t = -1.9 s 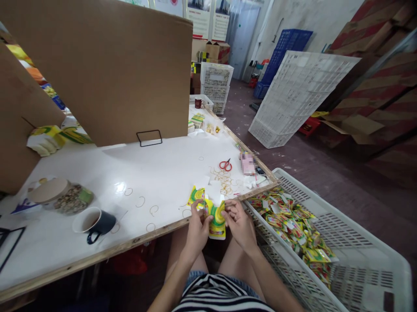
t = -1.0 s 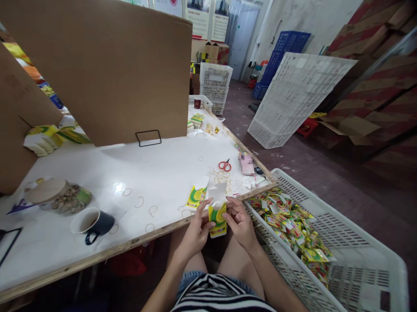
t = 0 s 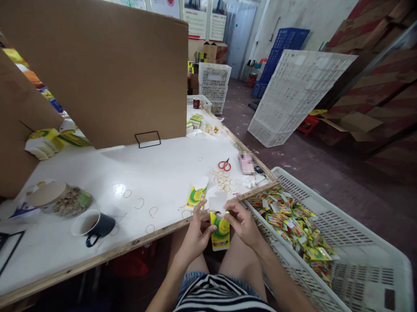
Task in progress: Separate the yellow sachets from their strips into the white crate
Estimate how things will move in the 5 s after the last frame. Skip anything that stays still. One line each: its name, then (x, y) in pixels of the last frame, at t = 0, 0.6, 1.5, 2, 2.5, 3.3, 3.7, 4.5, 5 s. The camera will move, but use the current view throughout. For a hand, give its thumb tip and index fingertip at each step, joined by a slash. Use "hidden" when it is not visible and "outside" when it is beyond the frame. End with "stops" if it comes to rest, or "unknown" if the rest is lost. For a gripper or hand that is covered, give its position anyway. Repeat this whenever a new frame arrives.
yellow-green card packet: (197, 196) (197, 196) (199, 194) (203, 194) (217, 226) (214, 219) (215, 217) (217, 226) (221, 226)
left hand: (216, 226)/(211, 207) (216, 226)/(220, 208) (201, 200)/(195, 193) (197, 199)/(197, 197) (219, 219)/(226, 214) (211, 211)/(210, 213) (215, 215)/(208, 204) (213, 230)/(216, 202) (217, 230)/(214, 204)
right hand: (224, 215)/(222, 212) (224, 220)/(220, 211) (269, 199)/(268, 195) (220, 207)/(215, 200) (216, 208)/(221, 206) (217, 213)/(218, 220) (221, 210)/(223, 205) (227, 215)/(223, 215) (227, 211)/(223, 201)

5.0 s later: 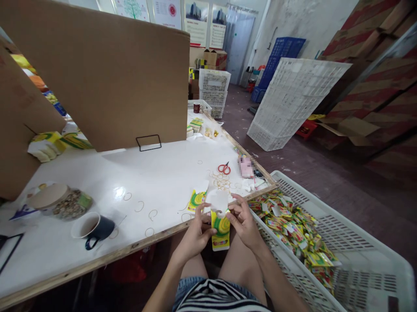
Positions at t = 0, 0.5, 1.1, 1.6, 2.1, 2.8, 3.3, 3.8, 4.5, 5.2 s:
yellow-green card packet: (220, 229) (218, 224) (221, 231) (277, 204) (276, 209) stops
yellow-green card packet: (197, 200) (197, 200) (197, 200) (199, 199) (201, 199) (217, 229) (214, 224) (218, 222) (219, 229) (218, 227)
left hand: (216, 233)/(214, 207) (216, 227)/(216, 206) (220, 229)/(218, 209) (200, 204)/(194, 195) (194, 203)/(193, 200) (218, 218)/(225, 218) (211, 212)/(212, 210) (213, 223)/(212, 204) (215, 229)/(213, 207) (213, 230)/(216, 208)
right hand: (227, 214)/(223, 204) (223, 219)/(220, 207) (226, 213)/(222, 211) (268, 201)/(266, 197) (234, 207)/(231, 206) (218, 212)/(222, 210) (220, 211)/(218, 216) (224, 213)/(225, 201) (224, 212)/(219, 207) (222, 220)/(219, 209)

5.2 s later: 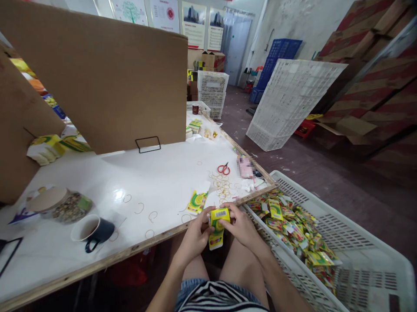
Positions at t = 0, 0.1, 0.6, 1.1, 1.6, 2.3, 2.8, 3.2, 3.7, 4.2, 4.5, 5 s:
yellow-green card packet: (218, 228) (218, 227) (220, 229) (219, 236) (224, 231) (224, 232) (278, 202) (275, 211) stops
yellow-green card packet: (197, 202) (197, 202) (197, 202) (197, 202) (197, 202) (197, 202) (199, 199) (200, 199) (208, 212) (210, 229) (206, 226) (206, 224)
left hand: (214, 230)/(216, 208) (214, 230)/(216, 208) (219, 230)/(217, 207) (218, 222)/(220, 215) (219, 218)/(216, 204) (225, 228)/(221, 209) (198, 205)/(193, 199) (193, 202)/(193, 201) (206, 214)/(202, 216) (211, 223)/(216, 217) (203, 215)/(206, 215) (204, 225)/(196, 208)
right hand: (222, 220)/(219, 210) (221, 219)/(220, 209) (225, 213)/(222, 206) (222, 216)/(222, 217) (228, 213)/(227, 209) (227, 213)/(228, 214) (257, 202)/(256, 202) (227, 209)/(224, 208) (211, 217)/(208, 205) (211, 216)/(214, 212) (212, 215)/(210, 216) (212, 214)/(214, 205)

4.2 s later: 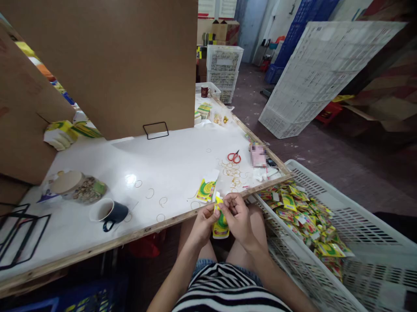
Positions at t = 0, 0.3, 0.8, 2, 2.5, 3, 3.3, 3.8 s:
yellow-green card packet: (220, 218) (216, 215) (217, 213) (216, 225) (213, 222) (213, 224) (216, 228) (283, 192)
left hand: (221, 212)/(226, 206) (212, 204)/(215, 203) (214, 213)/(205, 196) (213, 223)/(202, 198) (211, 222)/(210, 203) (212, 222)/(210, 203) (216, 226)/(214, 206) (210, 193)/(205, 185)
right hand: (221, 205)/(224, 201) (222, 203)/(219, 205) (222, 202)/(224, 194) (218, 207)/(217, 206) (217, 215)/(212, 204) (216, 212)/(214, 205) (221, 208)/(218, 207) (279, 192)/(280, 188)

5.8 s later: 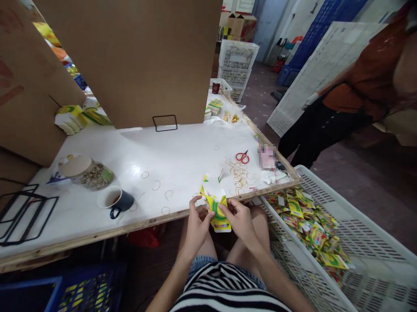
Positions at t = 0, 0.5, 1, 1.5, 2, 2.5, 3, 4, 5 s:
yellow-green card packet: (219, 212) (217, 221) (213, 227) (216, 232) (217, 231) (217, 222) (220, 226) hidden hidden
yellow-green card packet: (206, 185) (206, 185) (206, 185) (206, 185) (206, 185) (206, 185) (206, 185) (212, 185) (233, 215)
left hand: (216, 211)/(203, 199) (214, 220)/(208, 206) (209, 220)/(211, 202) (212, 227)/(209, 211) (216, 223)/(212, 214) (214, 220)/(214, 206) (219, 222)/(217, 207) (210, 188)/(206, 182) (231, 209)/(236, 205)
right hand: (220, 205)/(220, 207) (220, 209)/(217, 199) (223, 208)/(223, 209) (221, 210)/(220, 209) (222, 213)/(223, 219) (227, 210)/(220, 207) (223, 218)/(220, 208) (270, 201)/(269, 197) (235, 203)/(237, 199)

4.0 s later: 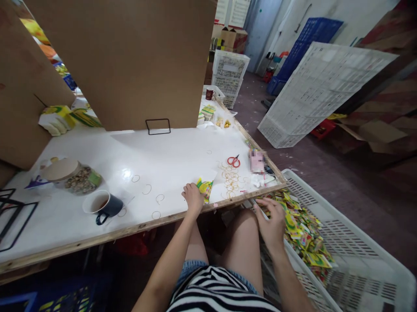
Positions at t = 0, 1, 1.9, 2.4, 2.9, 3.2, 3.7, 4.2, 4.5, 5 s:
yellow-green card packet: (205, 189) (221, 217) (228, 227) (226, 227) (227, 227) (229, 226) (234, 230) hidden hidden hidden
yellow-green card packet: hidden (205, 191) (205, 191) (205, 191) (205, 191) (205, 191) (205, 191) (206, 189) (205, 185) (220, 216)
left hand: (202, 192)/(199, 186) (221, 212)/(227, 209) (223, 223)/(219, 203) (221, 224)/(224, 206) (222, 221)/(221, 205) (224, 220)/(223, 205) (228, 216)/(230, 210) (205, 194)/(200, 187) (202, 189)/(202, 188) (222, 206)/(227, 208)
right hand: (259, 204)/(258, 201) (225, 206)/(228, 203) (231, 209)/(227, 210) (226, 216)/(225, 206) (225, 217)/(226, 209) (227, 217)/(228, 209) (231, 214)/(230, 212) (267, 204)/(267, 201) (231, 201)/(227, 194) (225, 202)/(230, 197)

